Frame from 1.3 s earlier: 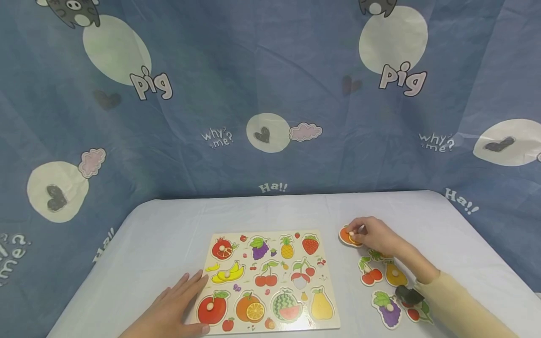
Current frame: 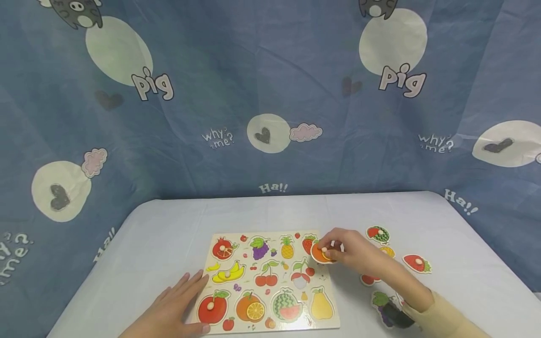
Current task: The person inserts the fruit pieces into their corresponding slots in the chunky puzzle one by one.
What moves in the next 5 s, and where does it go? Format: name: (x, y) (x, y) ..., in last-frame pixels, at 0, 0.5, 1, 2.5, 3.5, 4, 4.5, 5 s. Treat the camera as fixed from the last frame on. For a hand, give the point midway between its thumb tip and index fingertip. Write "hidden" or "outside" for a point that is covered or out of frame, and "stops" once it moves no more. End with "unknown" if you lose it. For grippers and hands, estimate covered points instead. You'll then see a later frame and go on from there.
orange fruit puzzle piece: (323, 253) (310, 260) (295, 272) (254, 311) stops
right hand: (313, 251) (300, 258) (285, 270) (246, 307) (244, 304) (267, 283) (300, 266) (330, 261)

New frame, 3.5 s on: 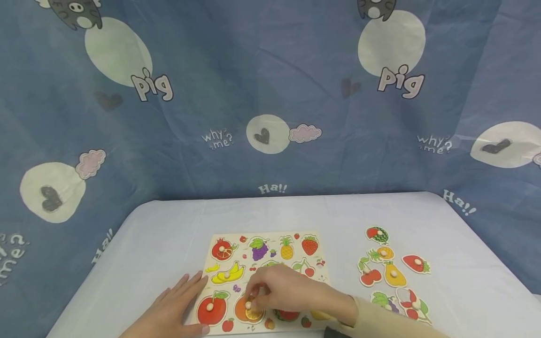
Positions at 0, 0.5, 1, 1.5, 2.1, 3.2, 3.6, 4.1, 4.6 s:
red cherries puzzle piece: (369, 273) (369, 273) (369, 273) (369, 273) (369, 273) (368, 275) (363, 275) (351, 274) (333, 273)
right hand: (242, 300) (264, 280) (297, 263) (327, 259) (349, 267) (355, 271) (350, 270) (340, 269) (323, 269)

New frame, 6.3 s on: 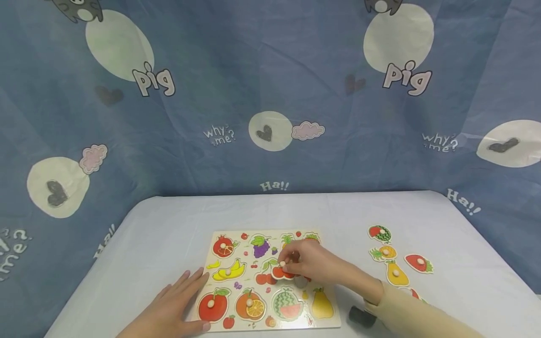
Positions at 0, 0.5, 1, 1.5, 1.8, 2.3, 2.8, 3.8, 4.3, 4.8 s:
red cherries puzzle piece: (281, 269) (272, 273) (267, 274) stops
right hand: (274, 266) (263, 269) (258, 272) (257, 272) (256, 272) (266, 260) (284, 255) (335, 254) (359, 282) (373, 304)

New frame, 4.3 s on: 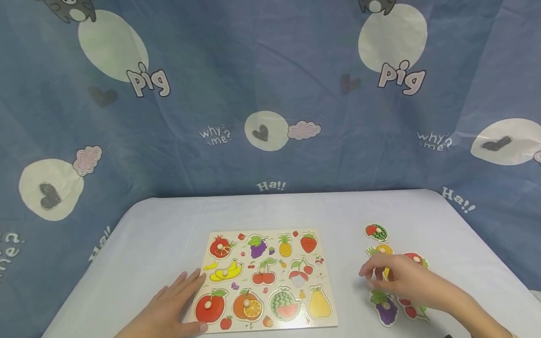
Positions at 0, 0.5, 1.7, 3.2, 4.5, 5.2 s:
purple grapes puzzle piece: (385, 307) (383, 309) (374, 299) (331, 277) (286, 250) (270, 243)
right hand: (356, 281) (370, 302) (367, 300) (326, 278) (282, 250) (265, 242)

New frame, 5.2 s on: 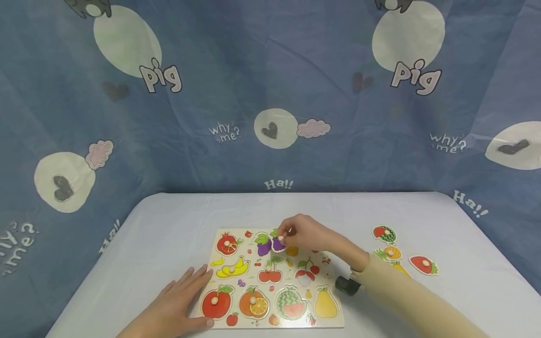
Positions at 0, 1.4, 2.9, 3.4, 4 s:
purple grapes puzzle piece: (278, 241) (263, 246) stops
right hand: (272, 240) (256, 244) (296, 235) (324, 235) (355, 243)

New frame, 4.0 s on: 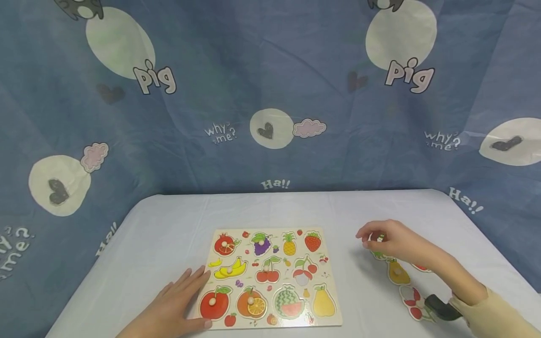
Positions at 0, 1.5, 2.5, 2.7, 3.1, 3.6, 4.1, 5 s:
pineapple puzzle piece: (382, 255) (384, 252) (384, 252) (382, 251) (372, 249) (363, 248) (350, 246) (323, 245)
right hand: (351, 241) (375, 250) (374, 251) (373, 251) (364, 249) (356, 249) (344, 247) (316, 248)

